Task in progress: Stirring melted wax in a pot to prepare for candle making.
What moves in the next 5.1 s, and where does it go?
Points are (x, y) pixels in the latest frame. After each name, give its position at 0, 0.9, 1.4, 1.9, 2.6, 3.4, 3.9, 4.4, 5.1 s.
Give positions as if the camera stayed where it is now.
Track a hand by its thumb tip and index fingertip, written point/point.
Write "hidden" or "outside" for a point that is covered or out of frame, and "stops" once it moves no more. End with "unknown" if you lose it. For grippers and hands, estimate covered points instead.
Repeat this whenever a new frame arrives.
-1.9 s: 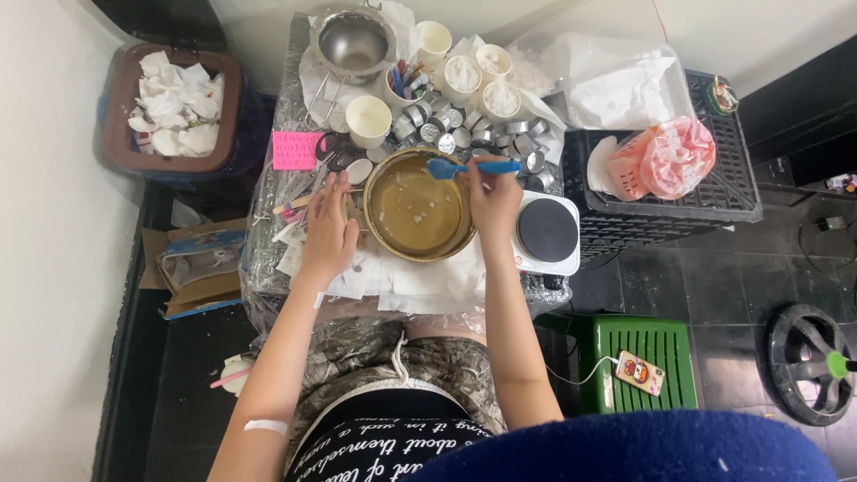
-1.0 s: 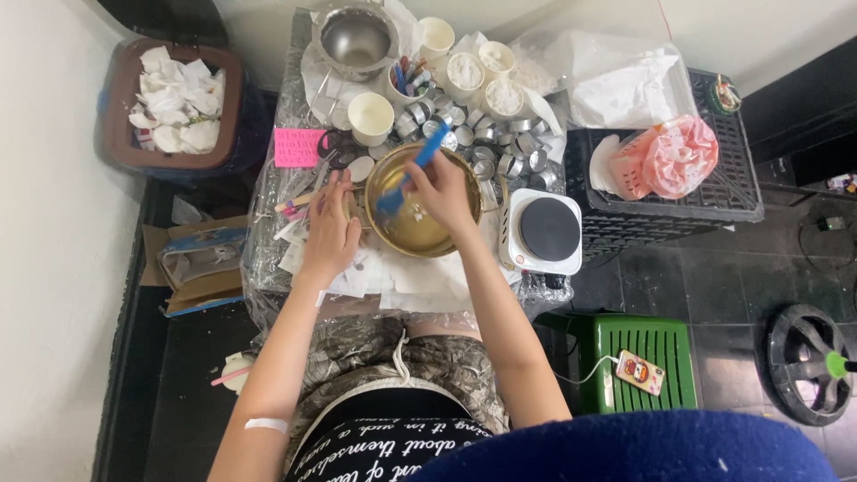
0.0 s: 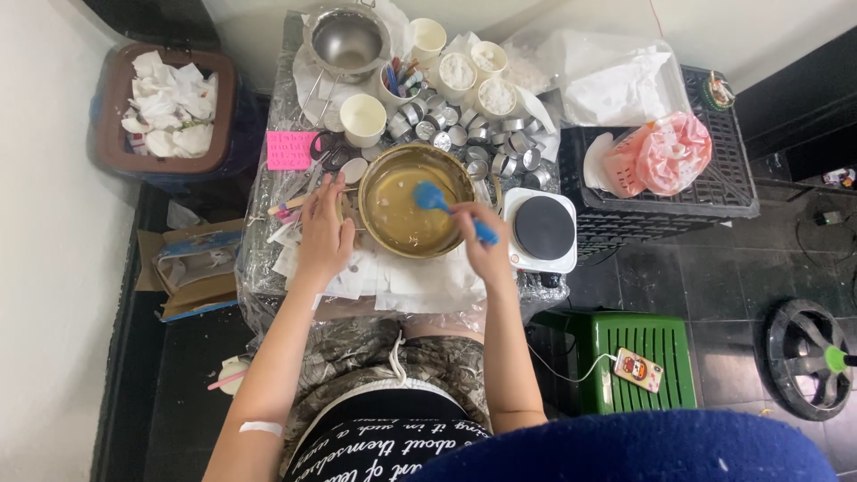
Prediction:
blue silicone spatula: (455, 213) (447, 214) (446, 160) (469, 167) (474, 180) (479, 200) (476, 197) (470, 216) (423, 232)
left hand: (348, 220)/(340, 184) (347, 220)/(341, 185) (346, 219)/(340, 184) (348, 221)/(343, 187) (353, 222)/(342, 187) (364, 244)/(344, 219) (361, 253)/(345, 227) (363, 251)/(344, 226) (364, 256)/(345, 233)
right hand: (465, 211)/(459, 211) (451, 216)/(445, 212) (452, 169)/(449, 160) (477, 178)/(474, 170) (477, 192)/(474, 180) (475, 198)/(478, 193) (473, 199)/(475, 195) (468, 200)/(472, 207) (431, 221)/(421, 232)

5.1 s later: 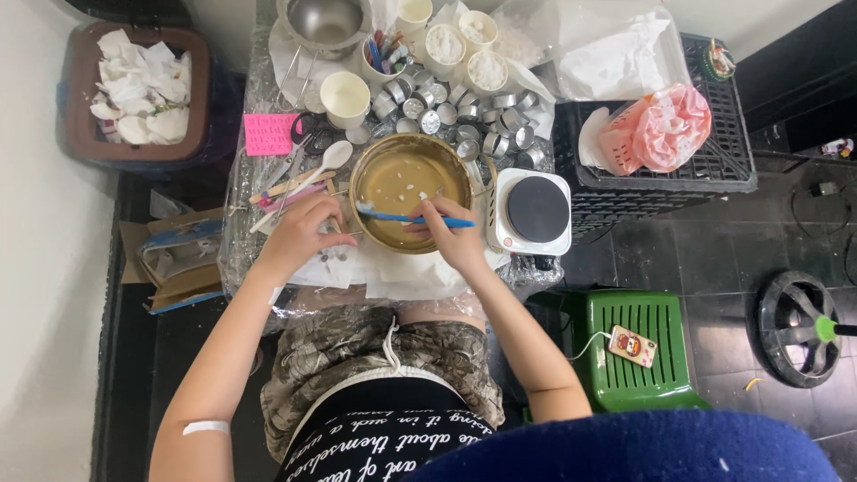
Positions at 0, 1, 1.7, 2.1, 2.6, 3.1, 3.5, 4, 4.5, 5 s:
blue silicone spatula: (415, 220) (417, 177) (453, 162) (438, 125) (401, 126) (470, 157) (411, 138) (443, 128) (403, 131) (429, 196)
left hand: (355, 246)/(333, 223) (363, 234)/(343, 228) (342, 219)/(315, 191) (342, 216)/(322, 183) (341, 212)/(324, 183) stops
right hand: (423, 207)/(413, 219) (443, 158)/(424, 176) (453, 162)/(456, 156) (439, 113)/(440, 113) (403, 116)/(408, 114) (473, 150)/(470, 151) (413, 132)/(414, 130) (447, 114)/(446, 115) (405, 121)/(400, 120) (429, 192)/(425, 198)

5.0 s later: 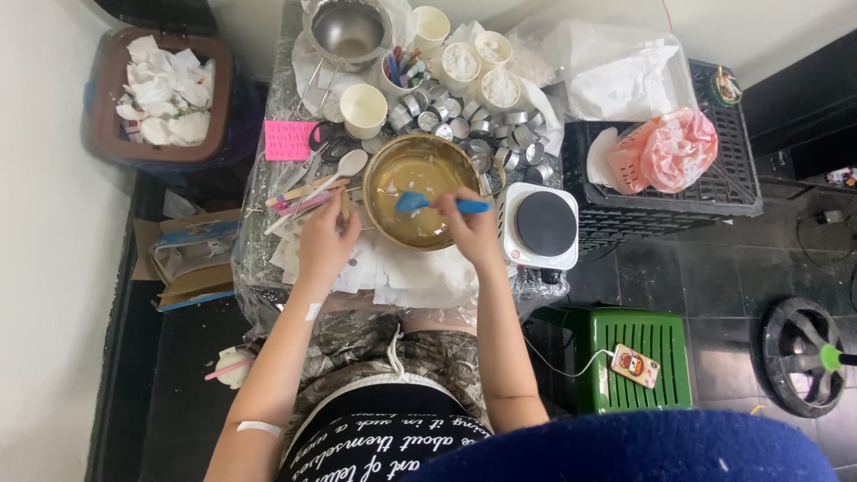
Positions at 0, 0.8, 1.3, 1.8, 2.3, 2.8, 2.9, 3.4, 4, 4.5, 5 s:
blue silicone spatula: (442, 204) (455, 210) (438, 218) (448, 223) (471, 234) (455, 218) (444, 232) (466, 231) (465, 234) (438, 241) (458, 232)
gold metal two-handled pot: (420, 191) (418, 200) (414, 200) (412, 205) (413, 207) stops
left hand: (356, 213)/(344, 186) (380, 257)/(362, 249) (393, 272)/(384, 266) (384, 272)/(373, 268) (370, 259)/(359, 264) (364, 253)/(359, 251) (364, 254)/(360, 251) (421, 165)/(430, 151) (420, 179)/(417, 177) (374, 229)/(369, 218) (362, 248)/(359, 231)
right hand: (442, 200)/(437, 206) (464, 206)/(455, 210) (447, 212)/(443, 223) (452, 211)/(446, 224) (476, 216)/(467, 240) (467, 215)/(458, 227) (450, 227)/(446, 232) (475, 221)/(461, 245) (476, 225)/(458, 244) (459, 228)/(448, 250) (454, 225)/(449, 232)

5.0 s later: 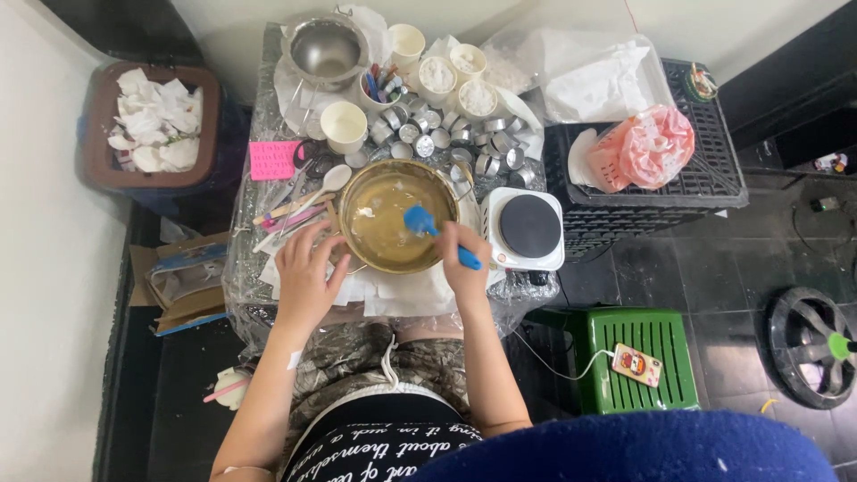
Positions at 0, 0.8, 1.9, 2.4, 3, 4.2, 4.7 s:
blue silicone spatula: (442, 237) (429, 245) (419, 225) (420, 239) (411, 240) (414, 239) (420, 243)
left hand: (347, 259)/(343, 242) (348, 261)/(345, 223) (343, 257)/(341, 216) (343, 258)/(337, 215) (347, 219)/(341, 192) (351, 215)/(346, 209) (337, 213)/(340, 198)
right hand: (437, 231)/(433, 237) (443, 222)/(433, 247) (415, 222)/(411, 232) (429, 214)/(419, 233) (410, 234)/(404, 242) stops

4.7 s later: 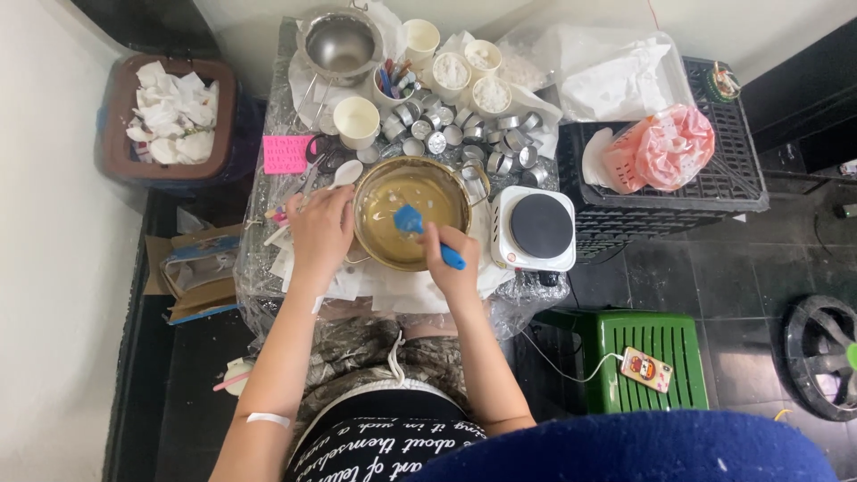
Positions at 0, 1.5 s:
blue silicone spatula: (430, 237) (416, 226)
left hand: (348, 205)/(351, 190) (366, 203)/(361, 188)
right hand: (421, 227)/(419, 238) (407, 226)/(408, 222)

